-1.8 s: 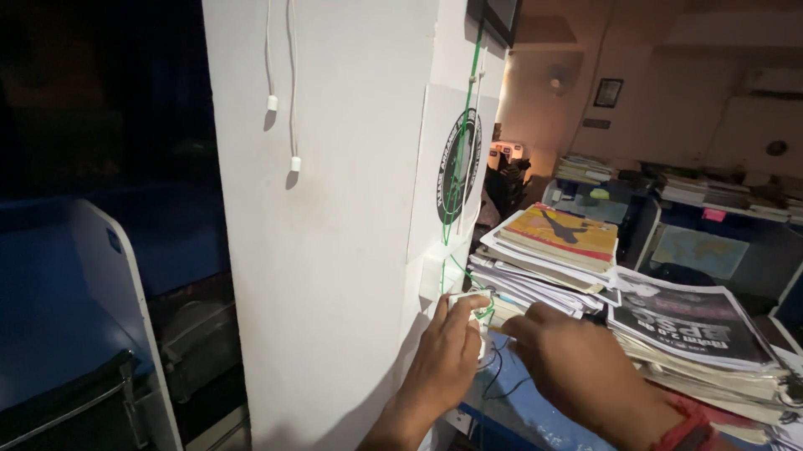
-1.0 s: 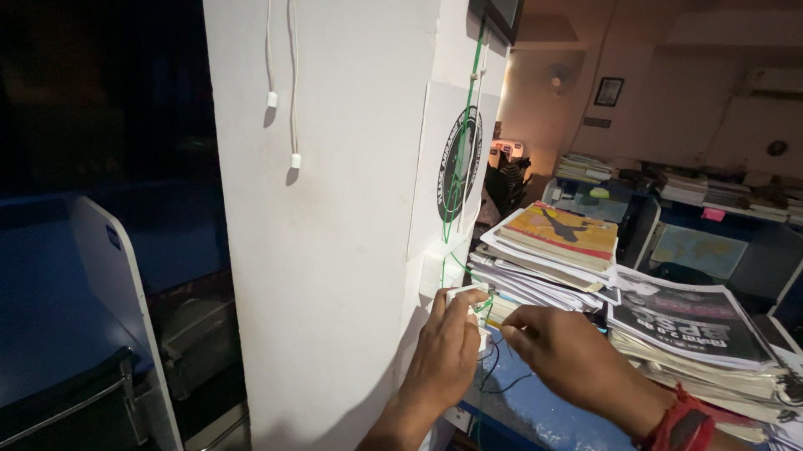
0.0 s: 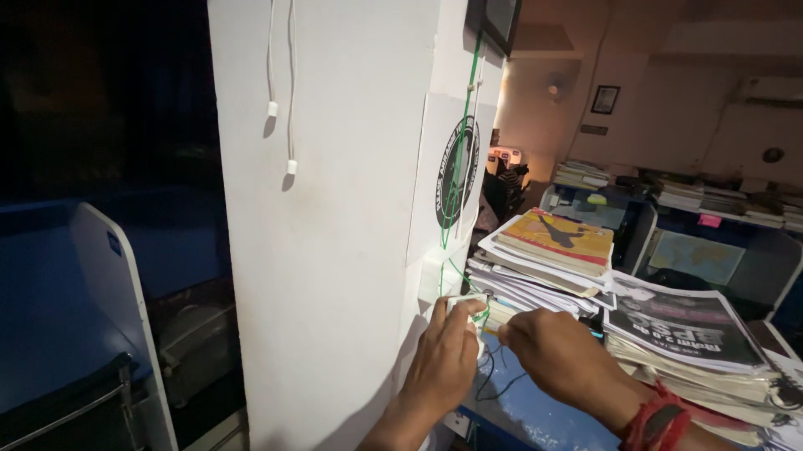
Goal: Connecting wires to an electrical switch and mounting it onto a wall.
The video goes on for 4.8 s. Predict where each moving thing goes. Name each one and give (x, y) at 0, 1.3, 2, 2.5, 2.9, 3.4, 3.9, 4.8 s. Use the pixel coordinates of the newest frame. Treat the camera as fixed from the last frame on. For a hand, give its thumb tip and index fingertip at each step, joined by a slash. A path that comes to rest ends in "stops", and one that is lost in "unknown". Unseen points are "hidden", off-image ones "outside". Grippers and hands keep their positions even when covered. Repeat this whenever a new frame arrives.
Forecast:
white switch board: (473, 323) (470, 361) (463, 369) (464, 369) (462, 369) (471, 378) (471, 376) (462, 371)
yellow screwdriver: (493, 332) (519, 309) (519, 348) (546, 351) (567, 353) (566, 361) (548, 370) (544, 372)
left hand: (469, 328)/(478, 303) (462, 343)/(469, 324) (457, 362)/(456, 335) (457, 355)/(451, 333) (453, 350)/(432, 324) (450, 355)/(435, 326) (438, 355)/(438, 332) (437, 369)/(439, 344)
right hand: (497, 330)/(522, 353) (499, 323)/(508, 311) (503, 363)/(501, 352) (526, 354)/(518, 356) (557, 363)/(566, 335) (561, 370)/(562, 342) (546, 372)/(546, 373) (530, 381)/(524, 353)

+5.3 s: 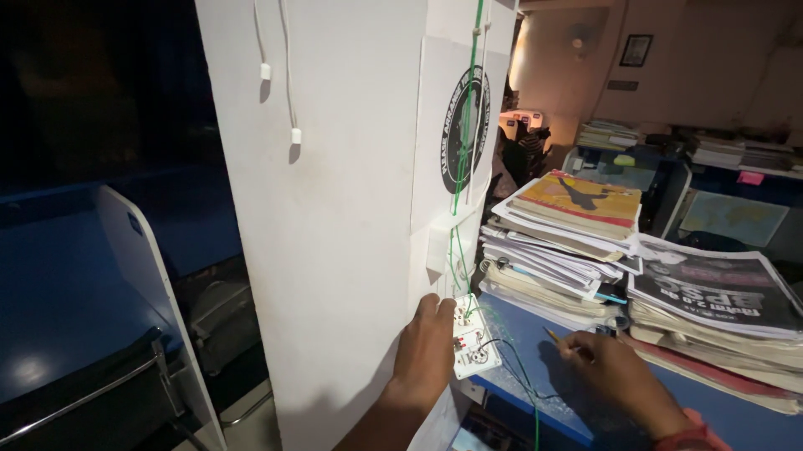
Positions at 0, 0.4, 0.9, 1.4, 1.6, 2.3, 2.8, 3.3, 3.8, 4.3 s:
yellow screwdriver: (560, 342) (577, 359) stops
black wire: (517, 361) (517, 361) (517, 361) (504, 341) (497, 342) (503, 287) (511, 304) (525, 320) (484, 295) (473, 293)
right hand: (560, 354)/(563, 357) (591, 363)/(601, 360) (586, 357)/(601, 354) (525, 365)/(530, 361) (544, 356)/(534, 336) (535, 273)/(537, 272) (564, 305)/(555, 298) (582, 318)/(578, 319) (496, 286)/(494, 283) (497, 289)/(495, 288)

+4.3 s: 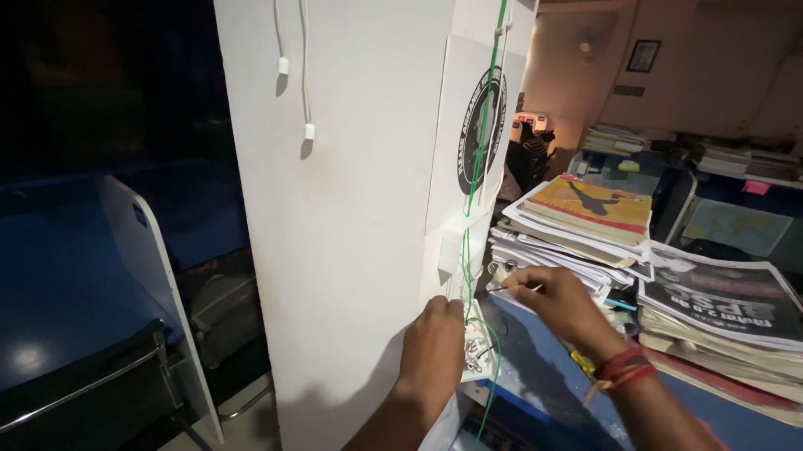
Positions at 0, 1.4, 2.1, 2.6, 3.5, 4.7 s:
white switch board: (476, 345) (491, 357) (492, 364) (462, 333) stops
red-handled pliers: hidden (681, 411) (713, 402) (690, 420) (580, 392) (667, 445)
black wire: (492, 294) (497, 326) (533, 309) (554, 327) (548, 347) (501, 360)
left hand: (449, 329)/(455, 313) (498, 310)/(502, 308) (503, 314)/(501, 310) (525, 335)/(520, 328) (545, 338)/(551, 320) (651, 420)/(613, 389)
right hand: (511, 292)/(508, 291) (671, 430)/(694, 432) (738, 432)/(746, 439) (671, 449)/(665, 416) (566, 429)/(572, 399) outside/(626, 441)

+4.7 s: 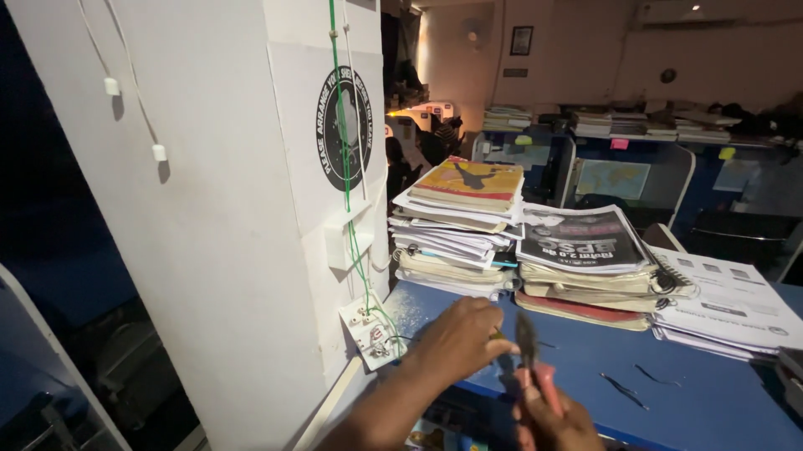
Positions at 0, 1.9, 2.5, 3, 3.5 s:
red-handled pliers: (533, 371) hidden (504, 382) (508, 392) (501, 394)
left hand: (517, 354)/(490, 337) (476, 343)/(471, 340) (474, 347)/(470, 345) (487, 377)/(467, 374) (468, 372)/(466, 377)

